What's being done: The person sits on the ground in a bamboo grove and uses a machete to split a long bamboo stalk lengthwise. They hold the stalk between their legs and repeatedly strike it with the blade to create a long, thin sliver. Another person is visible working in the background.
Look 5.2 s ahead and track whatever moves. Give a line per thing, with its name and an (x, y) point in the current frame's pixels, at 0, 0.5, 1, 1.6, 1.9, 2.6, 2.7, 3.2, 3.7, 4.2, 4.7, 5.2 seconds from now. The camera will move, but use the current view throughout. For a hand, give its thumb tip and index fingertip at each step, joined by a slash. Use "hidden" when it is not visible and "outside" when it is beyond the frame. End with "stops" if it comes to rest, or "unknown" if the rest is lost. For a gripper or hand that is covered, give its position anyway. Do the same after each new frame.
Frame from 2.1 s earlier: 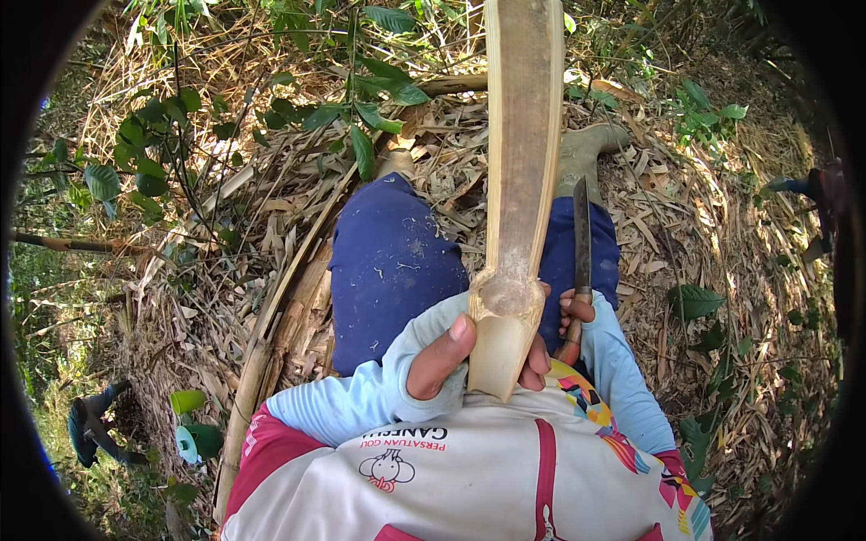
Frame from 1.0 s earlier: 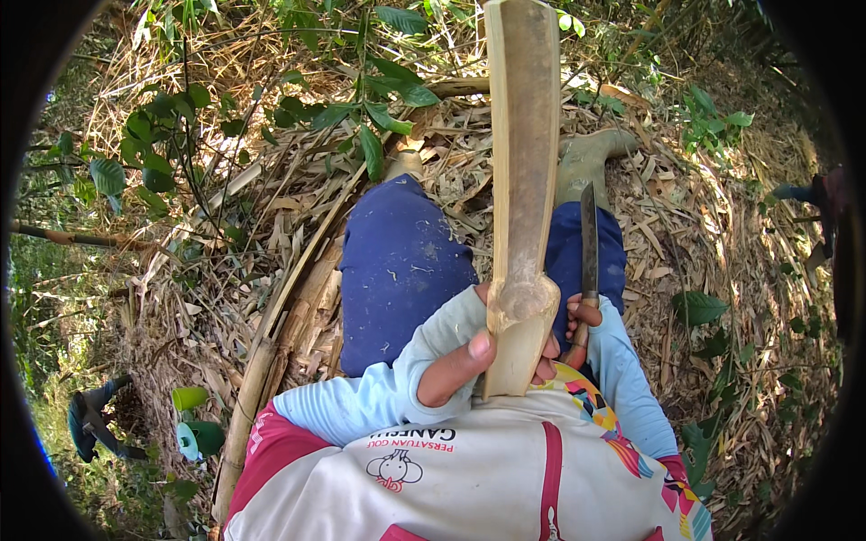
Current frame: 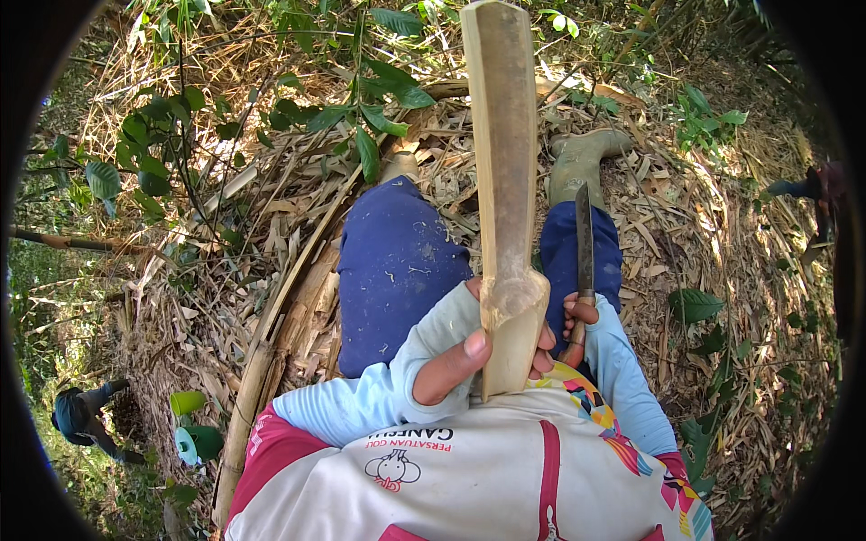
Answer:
split bamboo piece: (506, 210) (492, 213) (477, 222) (464, 227) (493, 245) (481, 232) (482, 231) (500, 242) (514, 250) (520, 258) (521, 261) (521, 266)
machete: (585, 261) (585, 260) (589, 260) (621, 232) (597, 230) (588, 348) (592, 348) (597, 350) stops
left hand: (482, 337)/(526, 295) (472, 319)/(525, 291) (457, 304)/(527, 312) (440, 293)/(509, 288) (487, 344)/(512, 261) (520, 413)/(494, 273) (519, 413)/(492, 274) (528, 401)/(491, 271) (532, 402)/(506, 287) (538, 397)/(508, 299) (534, 390)/(509, 311) (536, 383)/(513, 312)

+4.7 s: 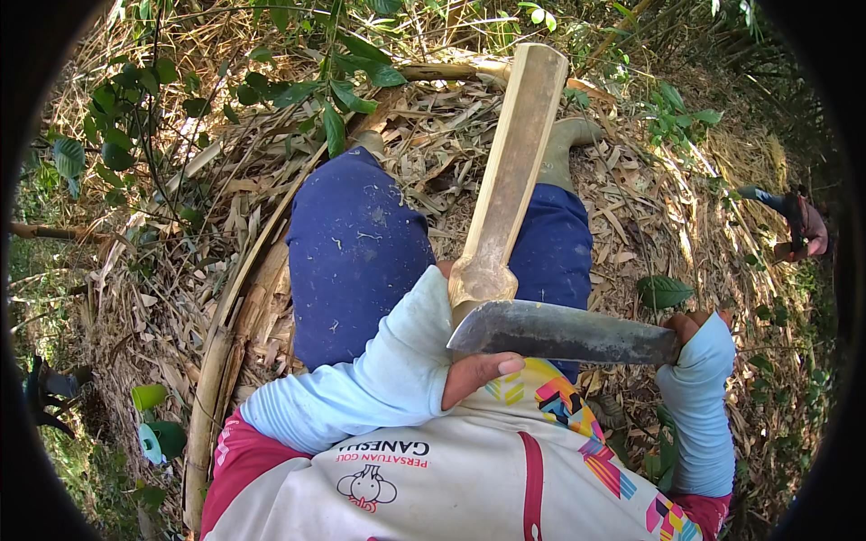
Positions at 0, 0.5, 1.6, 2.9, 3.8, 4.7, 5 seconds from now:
split bamboo piece: (498, 227) (499, 231) (472, 217) (492, 232) (484, 225) (473, 221) (450, 208)
machete: (575, 334) (573, 333) (589, 310) (558, 337) (551, 333) (538, 334) (522, 337)
left hand: (515, 366)/(484, 282) (517, 357)/(488, 282) (509, 349)/(470, 260) (508, 372)/(493, 293) (505, 381)/(479, 275) (501, 373)/(477, 273) (493, 398)/(453, 268)
right hand: (667, 355)/(672, 328) (662, 358)/(666, 334) (630, 366)/(644, 344) (654, 357)/(656, 334) (641, 360)/(645, 338) (622, 363)/(627, 342) (600, 379)/(608, 345)

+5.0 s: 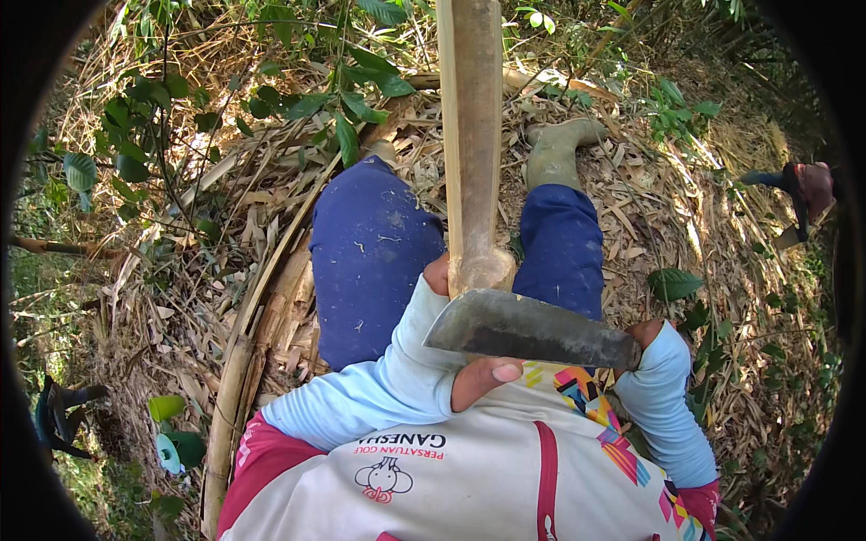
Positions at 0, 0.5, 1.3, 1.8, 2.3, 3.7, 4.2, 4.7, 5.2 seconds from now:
split bamboo piece: (474, 207) (461, 206) (462, 208) (517, 226) (523, 226) (522, 233) (514, 230) (550, 245) (557, 249)
machete: (541, 331) (531, 330) (586, 298) (590, 303) (586, 304) (583, 325) (578, 336) stops
left hand: (521, 381)/(478, 262) (494, 344)/(469, 270) (518, 351)/(475, 255) (478, 329)/(508, 283) (488, 337)/(506, 288) (486, 342)/(508, 294) (488, 352)/(499, 290) (497, 348)/(523, 310) (506, 358)/(517, 310)
right hand: (617, 369)/(623, 334) (609, 372)/(615, 345) (596, 383)/(613, 369) (620, 386)/(619, 374) (618, 386)/(618, 375) (601, 410)/(615, 384) (598, 415)/(604, 401) (600, 414)/(612, 400) (601, 415)/(613, 396)

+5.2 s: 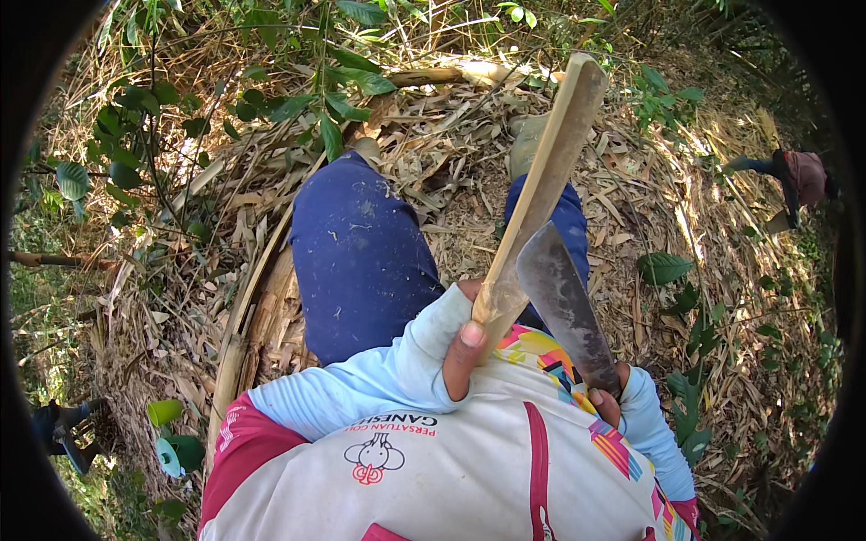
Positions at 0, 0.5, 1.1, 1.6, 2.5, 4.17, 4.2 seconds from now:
split bamboo piece: (528, 227) (511, 228) (510, 225) (496, 220) (482, 210) (510, 216) (510, 216)
machete: (568, 315) (559, 329) (559, 330) (584, 315) (667, 246) (531, 289) (531, 289)
left hand: (480, 334)/(495, 291) (469, 331)/(498, 297) (472, 338)/(491, 288) (468, 332)/(480, 270) (509, 312)/(491, 236) (510, 303)/(506, 301) (511, 302)/(505, 302)
right hand: (590, 397)/(601, 378) (582, 406)/(592, 392) (583, 407)/(590, 389) (594, 399)/(593, 396) (628, 370)/(645, 324) (623, 335)/(627, 315) (623, 335)/(627, 315)

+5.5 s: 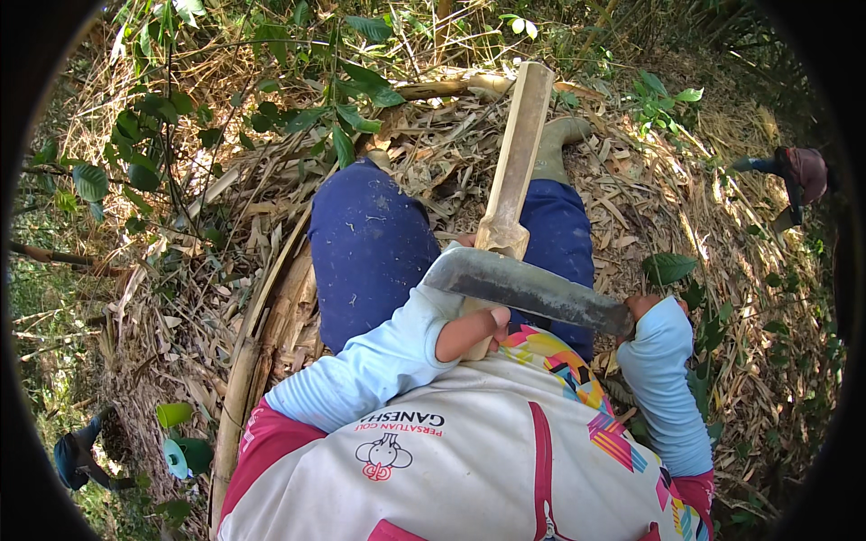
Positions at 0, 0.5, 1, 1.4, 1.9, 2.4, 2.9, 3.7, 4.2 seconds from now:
split bamboo piece: (505, 210) (515, 217) (504, 214) (503, 215) (512, 226) (508, 224) (495, 215) (551, 242) (558, 249)
machete: (539, 291) (544, 291) (539, 288) (537, 298) (544, 299) (540, 298) (537, 303) (576, 311) (581, 313)
left hand: (508, 311)/(503, 267) (516, 298)/(515, 286) (518, 296)/(510, 269) (511, 307)/(505, 277) (518, 308)/(508, 283) (515, 304)/(505, 281) (508, 313)/(499, 267) (535, 342)/(526, 301) (531, 348)/(524, 304)
right hand: (623, 334)/(629, 311) (628, 334)/(634, 317) (621, 337)/(625, 317) (618, 345)/(623, 318) (626, 340)/(632, 324) (624, 341)/(628, 323) (619, 350)/(623, 327) (673, 333)/(670, 306) (680, 332)/(679, 307)

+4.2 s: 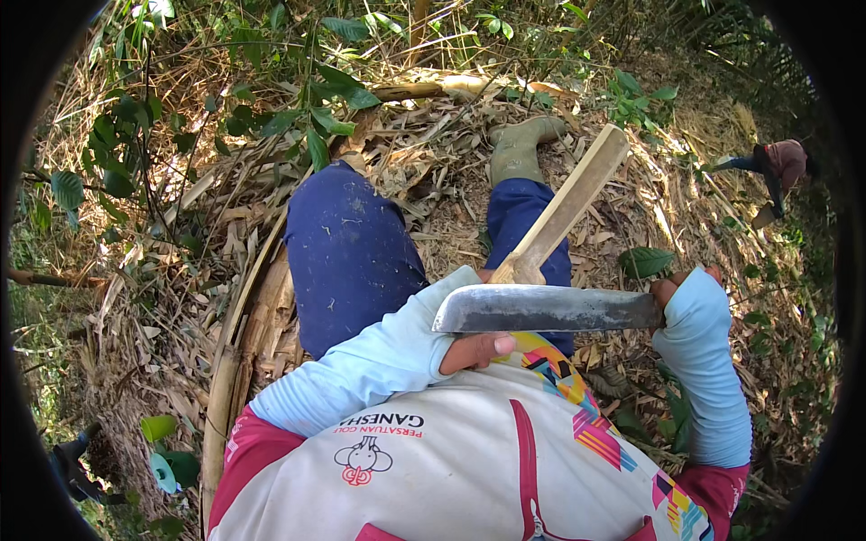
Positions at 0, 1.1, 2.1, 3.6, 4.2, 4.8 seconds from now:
split bamboo piece: (536, 246) (525, 239) (515, 231) (498, 223) (491, 189) (530, 238)
machete: (560, 308) (551, 297) (538, 301) (594, 198) (492, 217) (571, 297)
left hand: (513, 344)/(504, 302) (521, 319)/(499, 298) (512, 336)/(510, 295) (504, 312)/(473, 306) (499, 326)/(476, 259) (516, 356)/(502, 292)
right hand: (660, 324)/(659, 299) (643, 311)/(645, 289) (640, 315)/(638, 294) (610, 303)/(623, 294) (585, 287)/(593, 262) (680, 304)/(678, 275)

